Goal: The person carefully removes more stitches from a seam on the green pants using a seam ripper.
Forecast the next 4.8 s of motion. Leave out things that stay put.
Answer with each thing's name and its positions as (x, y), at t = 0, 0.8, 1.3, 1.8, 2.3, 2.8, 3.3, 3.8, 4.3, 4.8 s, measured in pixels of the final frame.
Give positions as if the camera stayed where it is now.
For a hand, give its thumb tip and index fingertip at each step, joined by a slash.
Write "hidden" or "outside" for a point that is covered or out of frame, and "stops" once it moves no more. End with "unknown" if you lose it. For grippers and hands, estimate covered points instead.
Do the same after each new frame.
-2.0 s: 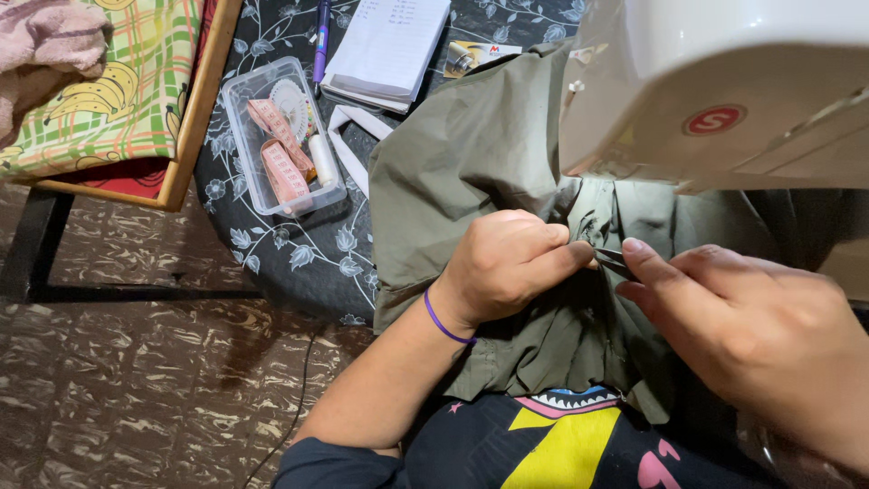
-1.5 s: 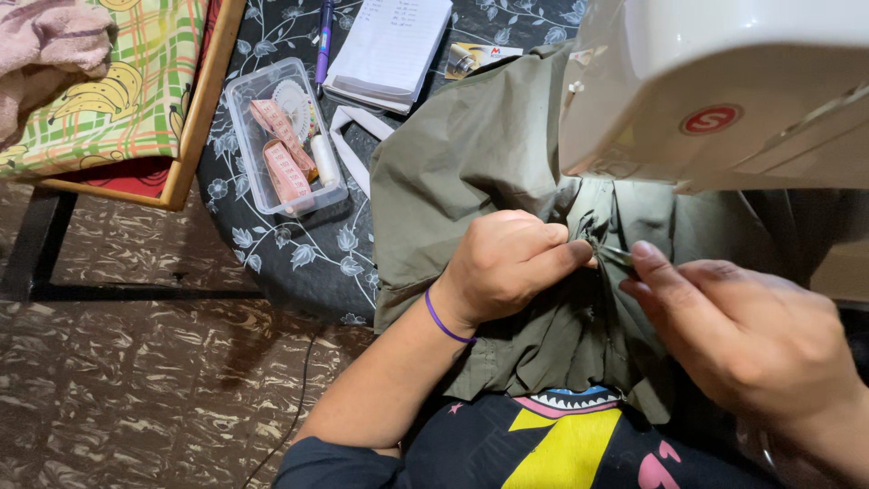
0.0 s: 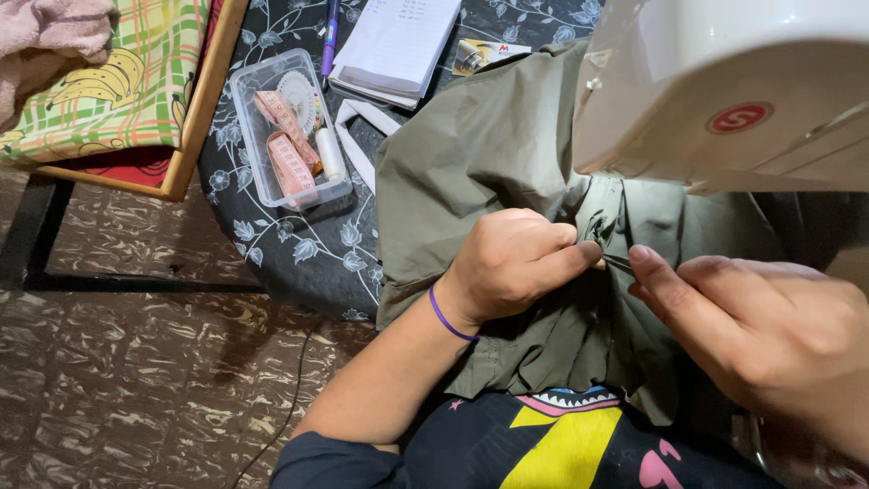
olive green pants: (589, 224) (590, 223) (590, 224) (590, 224) (593, 223) (606, 238) (610, 251) (606, 259) (595, 251) (594, 249)
yellow-handled thread snips: (627, 268) (623, 257) (632, 269) (626, 265) (681, 300) (660, 354) (665, 366) (642, 329) (609, 305) (605, 305)
left hand: (591, 256)/(589, 247) (587, 251)/(587, 248) (593, 254)/(583, 252) (593, 253)/(581, 255) (591, 250)/(581, 253) (555, 224)/(558, 212) (571, 332)/(600, 315) (631, 398)/(611, 334) (622, 387)/(608, 336) (618, 383)/(598, 331)
right hand: (652, 295)/(634, 253) (632, 287)/(634, 238) (648, 295)/(645, 247) (642, 287)/(638, 248) (625, 300)/(681, 284) (646, 342)/(674, 338) (686, 384)/(687, 359) (642, 349)/(627, 361) (611, 319)/(638, 338) (606, 318)/(636, 337)

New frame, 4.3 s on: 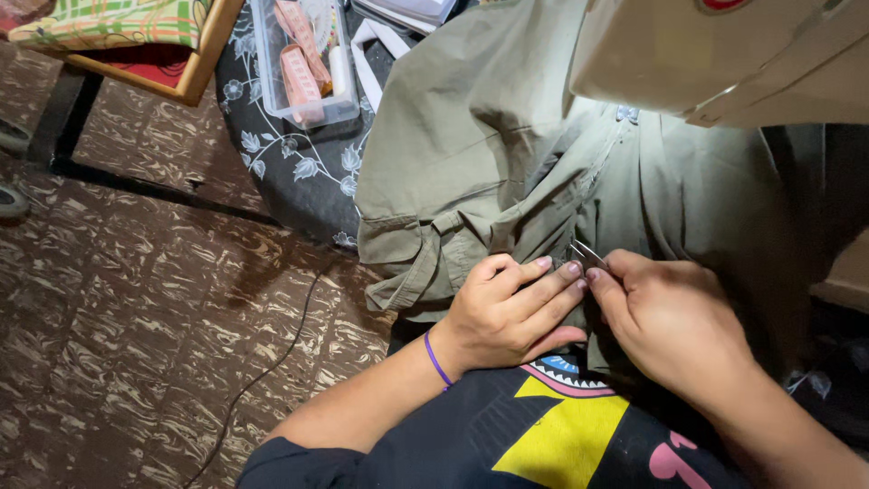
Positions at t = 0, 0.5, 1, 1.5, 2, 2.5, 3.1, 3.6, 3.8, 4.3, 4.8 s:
right hand: (594, 274)/(619, 298) (589, 272)/(617, 297) (591, 270)/(619, 296) (594, 266)/(625, 297) (595, 266)/(626, 293) (589, 273)/(617, 295) (598, 278)/(627, 301) (591, 276)/(619, 297) (593, 275)/(622, 300) (597, 269)/(605, 286) (597, 273)/(625, 295)

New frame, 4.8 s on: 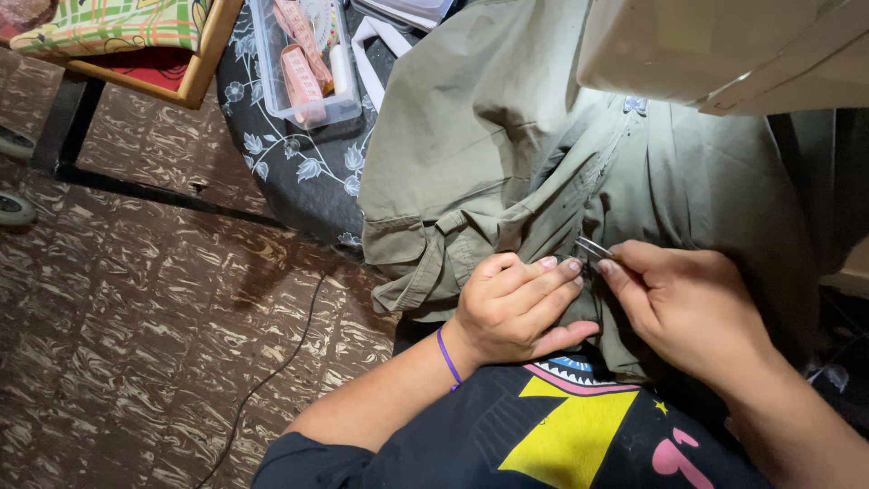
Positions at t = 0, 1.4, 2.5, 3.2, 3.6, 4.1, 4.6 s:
yellow-handled thread snips: (602, 253) (606, 250) (603, 244) (604, 241) (604, 250) (619, 247) (588, 249)
left hand: (599, 326)/(580, 282) (599, 324)/(581, 282) (598, 325)/(580, 283) (595, 325)/(579, 283) (597, 323)/(577, 286) (589, 255)/(538, 262) (561, 252)/(546, 263)
right hand: (606, 269)/(635, 292) (610, 264)/(637, 289) (608, 258)/(609, 268) (606, 253)/(608, 269) (608, 264)/(626, 285) (621, 265)/(614, 250) (592, 262)/(588, 211)

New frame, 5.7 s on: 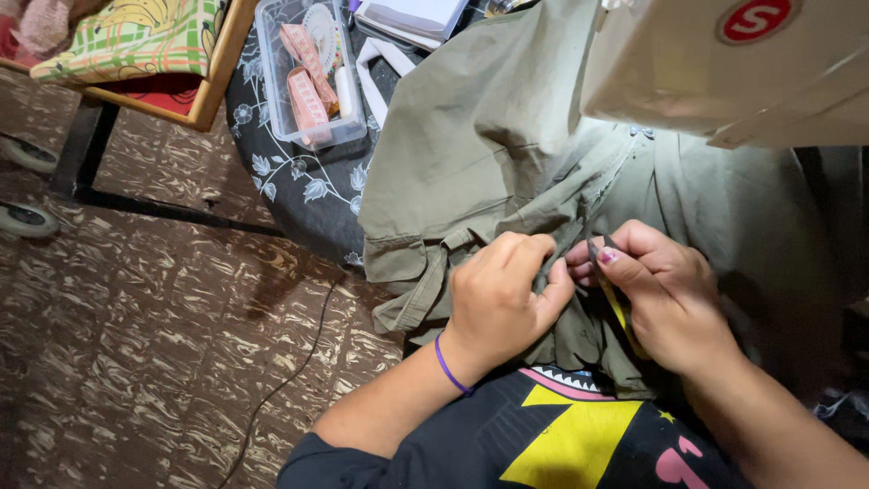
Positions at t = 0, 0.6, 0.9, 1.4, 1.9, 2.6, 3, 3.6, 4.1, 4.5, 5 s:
left hand: (555, 260)/(551, 249) (569, 251)/(553, 262) (559, 253)/(548, 268) (566, 256)/(561, 263) (565, 259)/(560, 262) (563, 258)/(560, 264) (564, 259)/(560, 265) (561, 261)/(555, 270) stops
right hand: (598, 247)/(579, 261) (599, 249)/(593, 271) (600, 249)/(596, 271) (587, 258)/(596, 284) (583, 262)/(586, 288) (583, 267)/(585, 290) (582, 267)/(588, 288) (584, 268)/(592, 292) (582, 267)/(585, 286) (583, 263)/(581, 280) (586, 265)/(586, 286)

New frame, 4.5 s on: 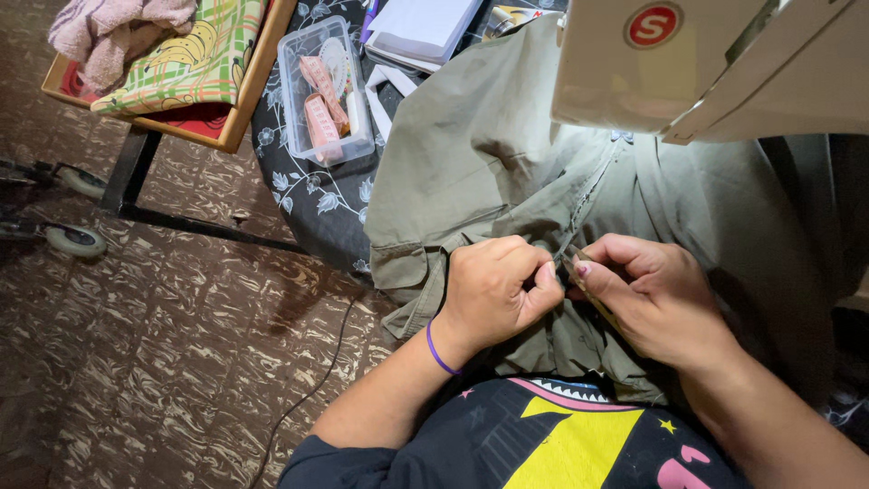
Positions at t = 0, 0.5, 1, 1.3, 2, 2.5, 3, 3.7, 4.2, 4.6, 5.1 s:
left hand: (548, 264)/(544, 270) (547, 262)/(543, 271) (547, 262)/(543, 271) (547, 264)/(543, 270) (545, 264)/(541, 273) (546, 265)/(540, 275) (547, 263)/(543, 272) (570, 246)/(566, 249) (562, 241)/(560, 247) (561, 248)/(562, 250) (553, 243)/(553, 252)
right hand: (577, 266)/(577, 283) (580, 268)/(582, 290) (578, 266)/(578, 287) (576, 261)/(579, 283) (580, 263)/(583, 285) (581, 255)/(581, 273) (584, 257)/(586, 278) (584, 276)/(589, 301) (585, 261)/(588, 288) (578, 255)/(584, 281) (580, 247)/(583, 272)

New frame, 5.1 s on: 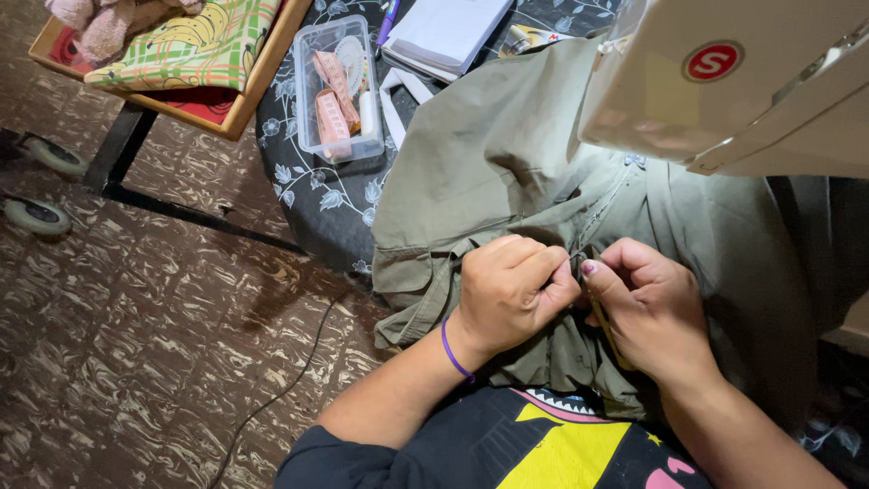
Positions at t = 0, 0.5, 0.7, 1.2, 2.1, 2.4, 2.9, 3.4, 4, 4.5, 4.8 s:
yellow-handled thread snips: (597, 310) (597, 312) (598, 311) (597, 308) (596, 303) (593, 301) (615, 279) (615, 276) (619, 280) (628, 290) (617, 283)
left hand: (564, 258)/(563, 266) (565, 258)/(553, 281) (564, 261)/(554, 281) (563, 256)/(555, 279) (566, 261)/(565, 271) (560, 259)/(562, 270) (562, 260)/(564, 268) (568, 263)/(566, 270) (575, 269)/(577, 270) (564, 265)/(562, 274) (567, 265)/(565, 276)
right hand: (584, 264)/(585, 289) (586, 271)/(594, 294) (587, 268)/(596, 294) (589, 262)/(597, 289) (591, 260)/(589, 286) (590, 265)/(590, 290) (583, 265)/(585, 264) (585, 257)/(587, 258) (601, 269)/(597, 266) (604, 276)/(604, 272) (589, 266)/(588, 257)

